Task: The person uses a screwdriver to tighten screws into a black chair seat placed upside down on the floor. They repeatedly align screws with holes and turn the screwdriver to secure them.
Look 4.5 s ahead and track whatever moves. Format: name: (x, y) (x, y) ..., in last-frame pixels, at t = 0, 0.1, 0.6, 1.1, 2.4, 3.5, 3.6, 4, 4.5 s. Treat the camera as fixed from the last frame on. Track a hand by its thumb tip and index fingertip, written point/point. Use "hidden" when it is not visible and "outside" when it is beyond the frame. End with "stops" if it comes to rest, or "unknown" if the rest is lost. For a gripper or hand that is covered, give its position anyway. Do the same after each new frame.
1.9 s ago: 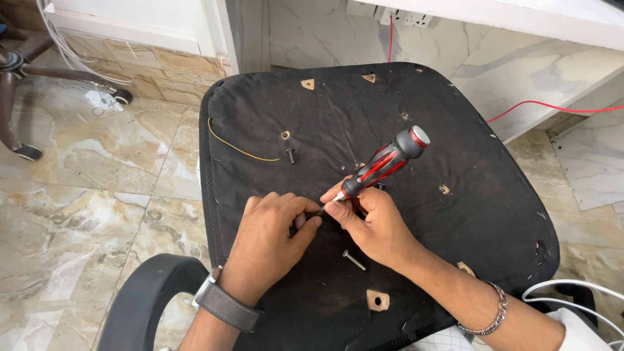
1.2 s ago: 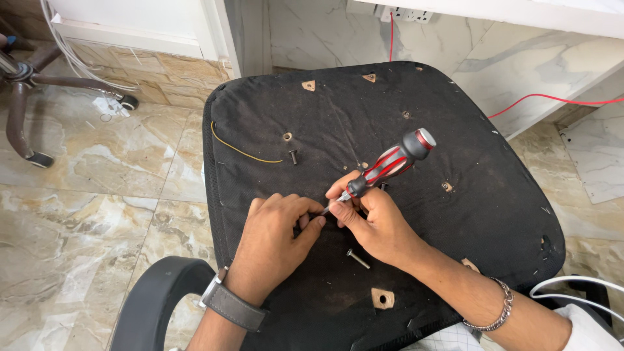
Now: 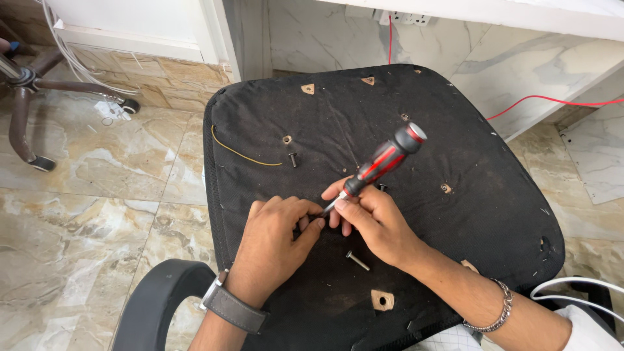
red and black screwdriver: (371, 171) (364, 167) (370, 171) (370, 174) (370, 172) (370, 180) (372, 185) (379, 178) (390, 185)
left hand: (320, 225)/(319, 217) (320, 226)/(319, 217) (321, 225)/(321, 217) (326, 226)/(325, 220) (323, 227)/(323, 218) (329, 230)/(325, 221) (330, 234)/(323, 228) (337, 223)/(329, 221) (341, 220)/(333, 215)
right hand: (340, 201)/(326, 200) (336, 201)/(324, 202) (335, 207)/(327, 202) (338, 209)/(330, 206) (337, 207)/(323, 210) (330, 213)/(328, 212) (324, 218)/(327, 221) (337, 211)/(333, 208) (340, 210)/(342, 215)

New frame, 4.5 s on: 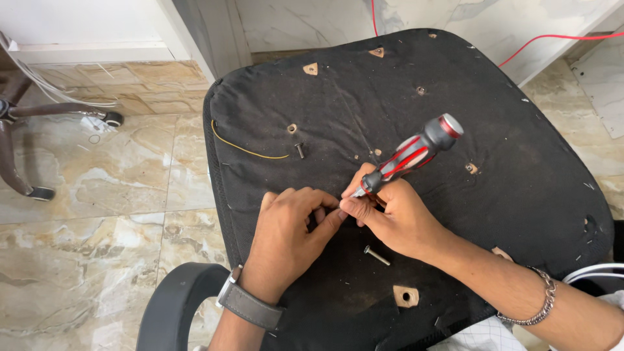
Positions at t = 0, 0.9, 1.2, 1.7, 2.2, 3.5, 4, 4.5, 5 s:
red and black screwdriver: (392, 168) (392, 172) (386, 169) (386, 166) (380, 160) (384, 162) (389, 167) (396, 171) (397, 172)

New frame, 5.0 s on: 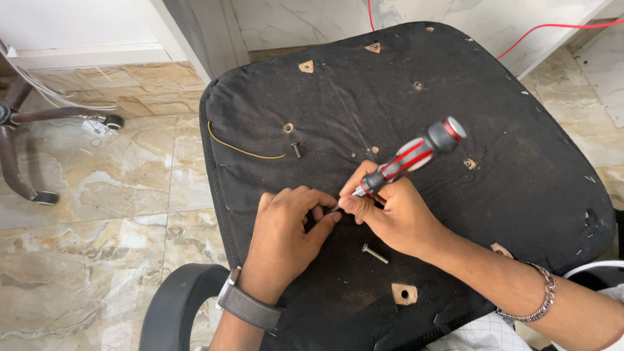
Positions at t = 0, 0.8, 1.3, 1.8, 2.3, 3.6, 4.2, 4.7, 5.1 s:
red and black screwdriver: (393, 169) (383, 159) (375, 156) (388, 163) (388, 163) (439, 152) (478, 128) (512, 111) (512, 110)
black chair seat: (394, 181) (394, 181) (394, 181) (394, 181) (394, 181) (390, 184) (388, 187) (381, 185) (378, 187)
left hand: (338, 219)/(332, 209) (336, 218)/(332, 207) (335, 218)/(331, 206) (337, 218)/(333, 207) (337, 218)/(332, 206) (258, 199)/(216, 178) (348, 281)/(323, 221) (412, 317)/(375, 238) (394, 303)/(371, 243)
right hand: (339, 203)/(345, 203) (352, 191)/(337, 193) (345, 197)/(336, 193) (345, 200)/(339, 196) (344, 201)/(340, 198) (418, 178)/(429, 187) (468, 144)/(485, 122) (500, 126)/(518, 111) (499, 127)/(517, 109)

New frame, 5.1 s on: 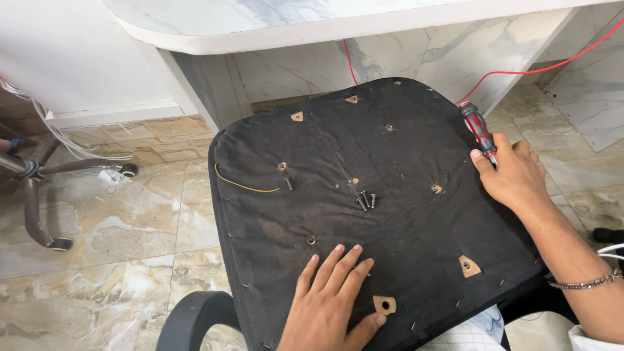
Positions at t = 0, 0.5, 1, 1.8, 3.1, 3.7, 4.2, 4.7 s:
red and black screwdriver: (484, 139) (474, 178) (423, 196) (410, 107) (402, 106) (411, 111) (415, 112) (389, 81)
black chair seat: (371, 212) (355, 229) (361, 225) stops
left hand: (386, 319)/(363, 262) (331, 308)/(323, 256) (340, 260)/(328, 226) (355, 181)/(338, 160) (347, 171)/(337, 147) (359, 124)/(348, 101) (366, 127)/(356, 106) (359, 121)/(354, 110)
right hand: (474, 154)/(489, 138) (464, 194)/(483, 174) (423, 218)/(432, 201) (389, 107)/(393, 120) (374, 115)/(385, 116) (378, 120)/(393, 113) (380, 122)/(395, 116) (366, 87)/(373, 86)

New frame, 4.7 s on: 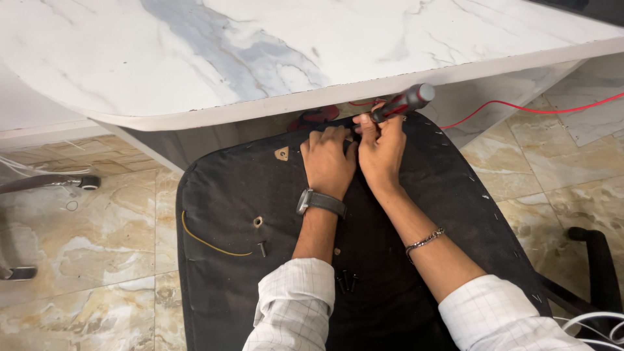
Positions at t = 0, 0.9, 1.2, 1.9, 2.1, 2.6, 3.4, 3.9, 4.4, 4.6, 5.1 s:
red and black screwdriver: (390, 108) (399, 119) (394, 124) (398, 124) (408, 122) (413, 115) (402, 111) (400, 115) (393, 105) (396, 105) (399, 103)
left hand: (354, 148)/(347, 133) (356, 142)/(356, 138) (361, 141)/(360, 138) (361, 141)/(362, 137) (366, 142)/(367, 136) (377, 141)/(377, 134) (375, 140)/(376, 135) (368, 141)/(365, 136) (358, 138)/(355, 138) (366, 140)/(361, 137) (369, 135)/(366, 136)
right hand: (362, 114)/(370, 112) (370, 123)/(376, 123) (367, 130)/(376, 124) (372, 128)/(381, 122) (381, 126)/(395, 114) (385, 128)/(390, 128) (382, 130)/(380, 123) (373, 130)/(373, 125) (364, 129)/(368, 134) (370, 130)/(369, 129) (373, 129)/(377, 127)

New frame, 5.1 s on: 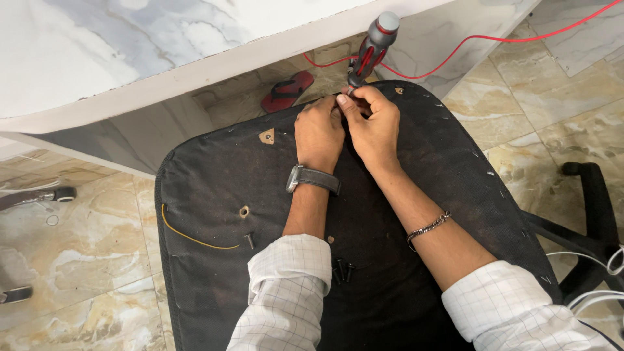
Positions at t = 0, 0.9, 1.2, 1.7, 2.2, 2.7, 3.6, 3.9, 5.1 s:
red and black screwdriver: (365, 63) (385, 65) (371, 71) (375, 71) (372, 70) (372, 73) (361, 72) (379, 68) (378, 73)
left hand: (339, 105)/(337, 106) (352, 103)/(354, 96) (347, 109)/(348, 104) (348, 108)/(345, 104) (345, 109)/(344, 102) (349, 107)/(345, 104) (345, 106)/(343, 109) (351, 105)/(346, 104) (347, 108)/(343, 106)
right hand: (341, 97)/(345, 95) (359, 87)/(359, 86) (353, 89)/(355, 93) (353, 89)/(356, 92) (351, 91)/(354, 94) (352, 94)/(358, 96) (349, 94)/(355, 89) stops

